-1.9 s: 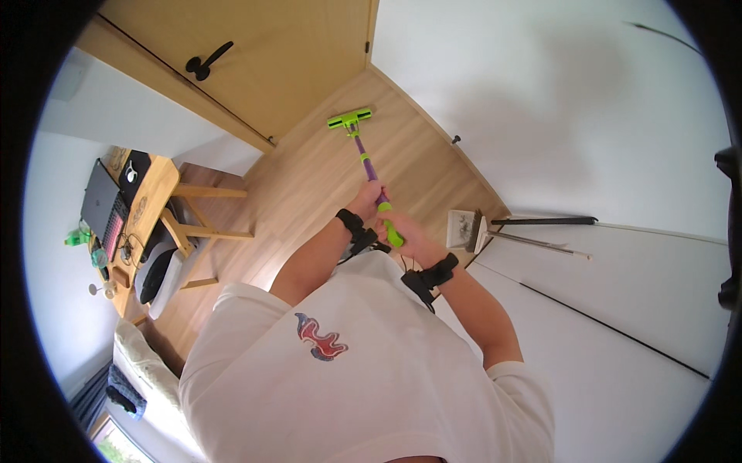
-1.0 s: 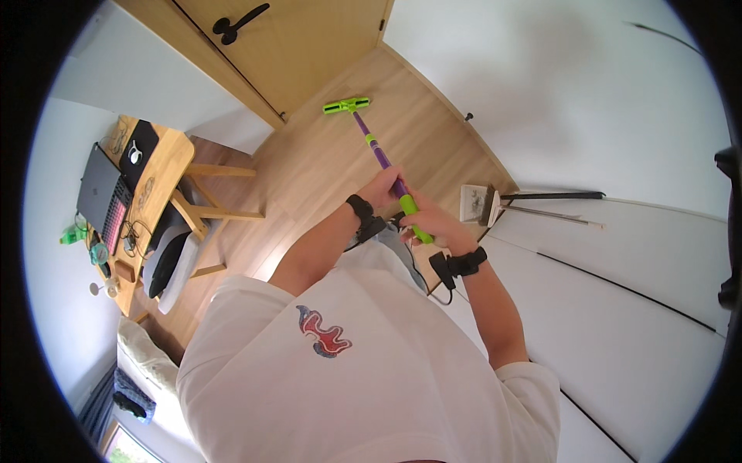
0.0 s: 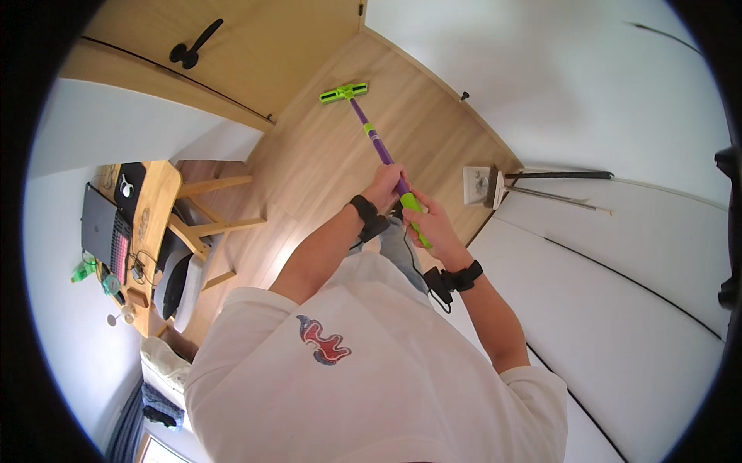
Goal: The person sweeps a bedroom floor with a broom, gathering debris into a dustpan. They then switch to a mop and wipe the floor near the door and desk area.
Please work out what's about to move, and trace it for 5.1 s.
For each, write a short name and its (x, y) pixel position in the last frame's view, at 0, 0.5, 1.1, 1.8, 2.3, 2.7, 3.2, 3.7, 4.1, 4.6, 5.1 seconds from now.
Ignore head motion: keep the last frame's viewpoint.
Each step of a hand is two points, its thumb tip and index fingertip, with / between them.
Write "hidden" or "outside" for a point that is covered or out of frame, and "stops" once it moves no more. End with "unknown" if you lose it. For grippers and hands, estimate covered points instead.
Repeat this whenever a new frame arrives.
green and purple mop: (369, 128) (367, 109) (373, 133) (362, 213) (359, 222) (352, 214) (346, 195) (359, 143) (362, 109) (343, 121) (277, 134)
left hand: (403, 169)/(402, 175) (391, 151)/(390, 156) (391, 179)/(388, 180) (385, 250)/(376, 239) (382, 259)/(377, 246) (383, 261)/(379, 250) (366, 281)/(346, 246) (379, 229)/(358, 196) (373, 190)/(355, 158) (336, 213)/(333, 195) (246, 214)/(253, 198)
right hand: (403, 214)/(407, 190) (387, 194)/(393, 169) (388, 218)/(389, 195) (374, 298)/(376, 280) (367, 301)/(370, 282) (375, 251)/(376, 252) (345, 220)/(348, 224) (358, 176)/(365, 162) (353, 142)/(363, 128) (321, 162)/(328, 155) (265, 165)/(280, 151)

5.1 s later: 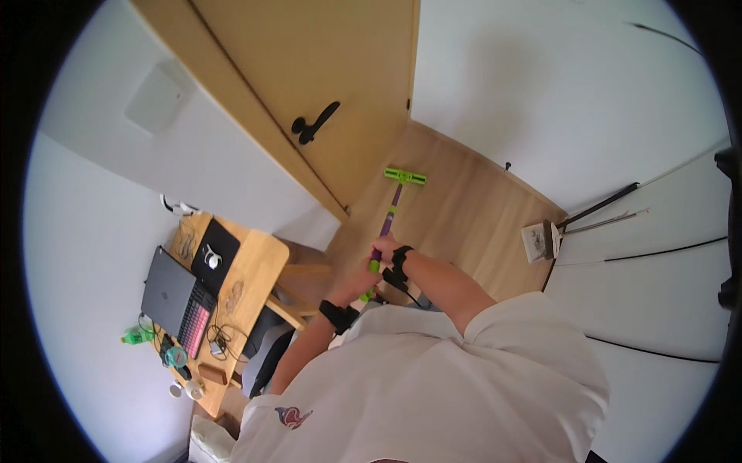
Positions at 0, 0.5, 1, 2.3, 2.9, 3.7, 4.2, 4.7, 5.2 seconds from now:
green and purple mop: (392, 211) (384, 204) (387, 172) (388, 134) (400, 171) (420, 201) (432, 166) (436, 155) (427, 188)
left hand: (384, 276)/(385, 263) (369, 280)/(363, 257) (367, 239)/(363, 219) (350, 180)/(352, 164) (369, 230)/(376, 206) (389, 276)/(393, 250) (398, 230)/(405, 205) (402, 214)/(407, 191) (394, 253)/(399, 227)
right hand: (373, 243)/(382, 232) (368, 238)/(375, 234) (369, 211)/(378, 202) (365, 160)/(372, 158) (383, 201)/(387, 195) (397, 232)/(403, 227) (409, 196)/(415, 192) (411, 186)/(419, 181) (405, 217)/(411, 213)

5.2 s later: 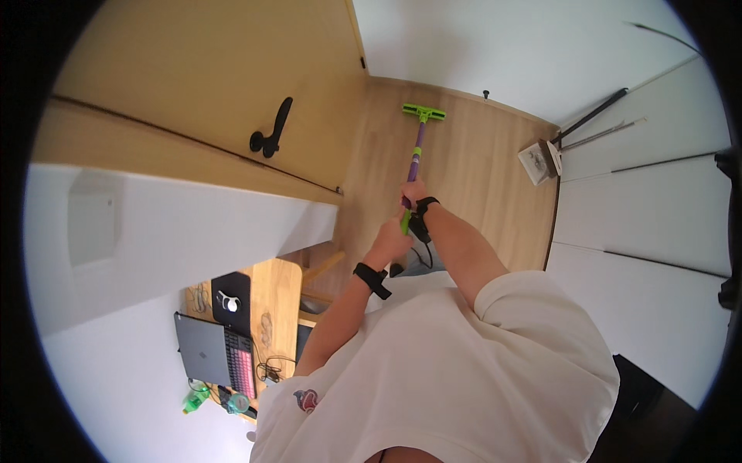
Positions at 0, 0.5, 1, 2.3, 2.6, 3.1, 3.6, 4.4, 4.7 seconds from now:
green and purple mop: (417, 152) (416, 205) (418, 218) (458, 114) (462, 119) (466, 164) (463, 222) (452, 253) (456, 233)
left hand: (407, 236)/(403, 206) (405, 297)/(402, 262) (406, 319)/(400, 286) (451, 195)/(450, 164) (461, 205)/(458, 169) (460, 249)/(461, 217) (449, 313)/(454, 280) (426, 353)/(434, 325) (425, 336)/(432, 306)
right hand: (403, 186)/(408, 179) (401, 230)/(406, 224) (402, 248)/(405, 243) (443, 147)/(446, 146) (446, 153)/(454, 146) (448, 186)/(449, 183) (442, 237)/(445, 231) (423, 277)/(426, 264) (425, 265)/(439, 245)

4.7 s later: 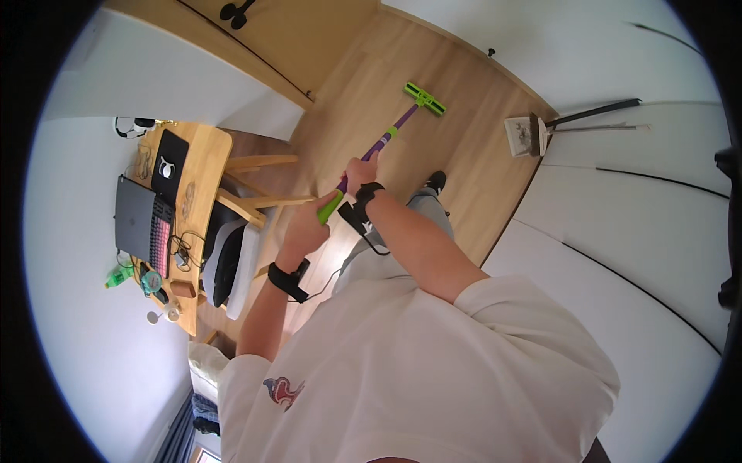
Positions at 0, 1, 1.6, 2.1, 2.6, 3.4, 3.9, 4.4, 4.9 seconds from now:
green and purple mop: (392, 132) (466, 66) (458, 70) (417, 132) (411, 182) (412, 215) (433, 158) (465, 90) (471, 83)
left hand: (319, 225)/(336, 193) (421, 126)/(433, 102) (414, 128)/(423, 103) (383, 212)/(391, 183) (397, 218)/(396, 219) (410, 264)/(407, 267) (422, 216)/(421, 217) (452, 151)/(451, 152) (457, 142)/(456, 143)
right hand: (353, 163)/(378, 151) (429, 90)/(442, 88) (420, 98)/(424, 99) (387, 172)/(386, 171) (385, 232)/(383, 234) (390, 275)/(398, 265) (403, 225)/(414, 215) (437, 153)/(447, 146) (441, 146)/(452, 140)

